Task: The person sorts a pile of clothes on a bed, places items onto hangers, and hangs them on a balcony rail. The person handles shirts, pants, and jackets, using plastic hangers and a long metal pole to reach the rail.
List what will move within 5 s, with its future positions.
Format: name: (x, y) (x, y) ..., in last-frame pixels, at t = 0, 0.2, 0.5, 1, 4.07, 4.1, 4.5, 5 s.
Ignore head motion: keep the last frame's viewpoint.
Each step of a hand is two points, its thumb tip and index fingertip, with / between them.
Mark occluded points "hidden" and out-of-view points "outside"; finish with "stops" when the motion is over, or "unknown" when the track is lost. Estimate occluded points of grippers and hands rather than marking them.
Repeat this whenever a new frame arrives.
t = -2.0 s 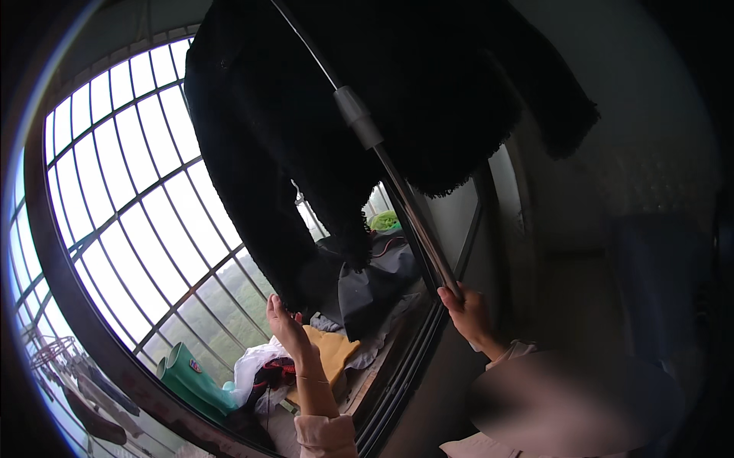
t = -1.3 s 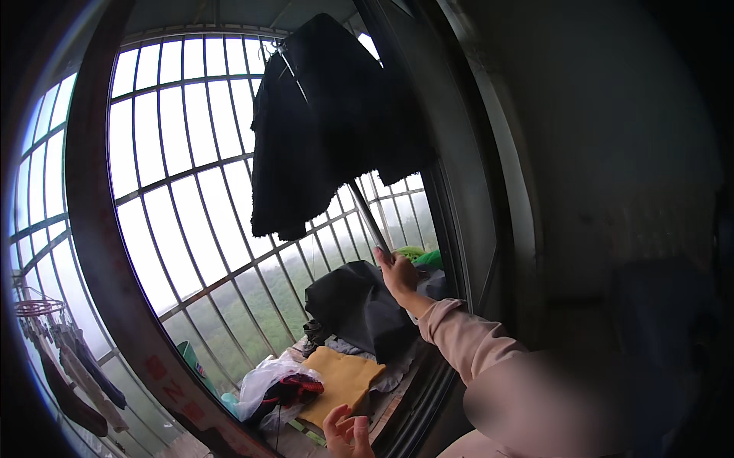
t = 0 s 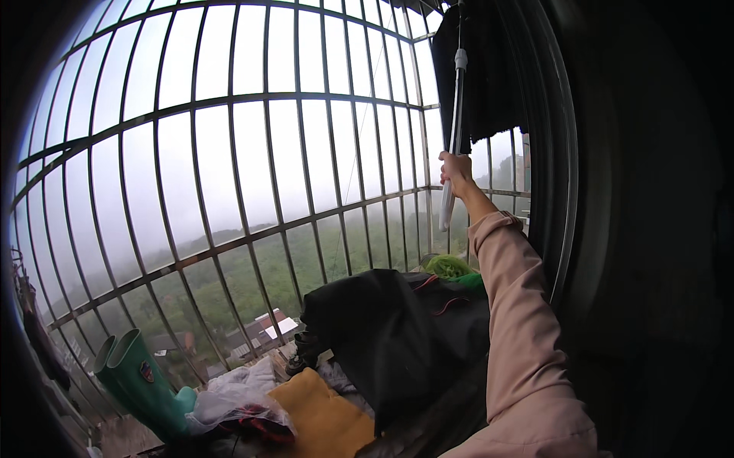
black fuzzy jacket: (479, 74) (474, 66) (478, 88) (471, 106) hidden hidden hidden hidden
long metal clothes pole: (458, 105) (465, 92) (473, 116) (461, 135) (317, 433) stops
right hand: (440, 154)/(443, 164) (457, 122)/(459, 130) (463, 149)/(463, 156) (450, 175)/(452, 186) outside outside outside outside

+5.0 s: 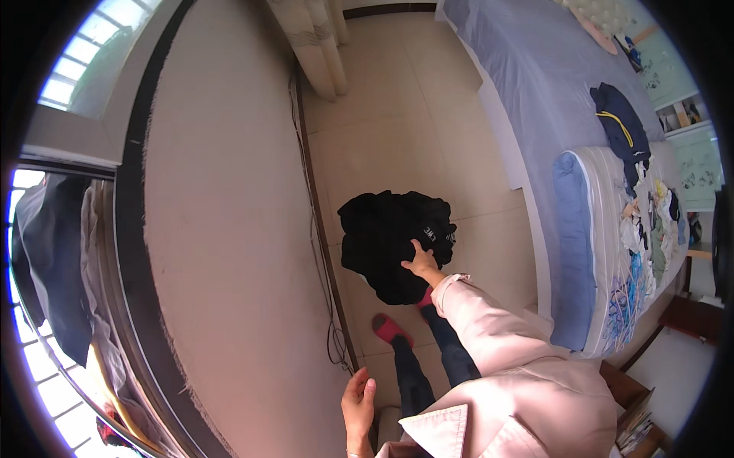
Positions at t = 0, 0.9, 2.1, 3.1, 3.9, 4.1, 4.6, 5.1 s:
black pants with white logo: (399, 250) (401, 255) (452, 284) (550, 446) (658, 326) (657, 325) (661, 333) (646, 369)
white plastic hanger: hidden hidden hidden hidden (609, 284) (604, 285) (625, 278) (690, 311)
left hand: (372, 381)/(364, 370) (374, 233)/(347, 241) (392, 430)/(349, 372) outside (653, 353)/(645, 338) (644, 339)/(647, 339) (633, 379)/(638, 374) (620, 403)/(629, 397)
right hand: (404, 264)/(415, 241) (409, 318)/(412, 309) (451, 334)/(429, 289) (609, 415)/(608, 368) (617, 298)/(617, 298) (617, 304)/(617, 303) (638, 307)/(634, 304) (677, 331)/(678, 329)

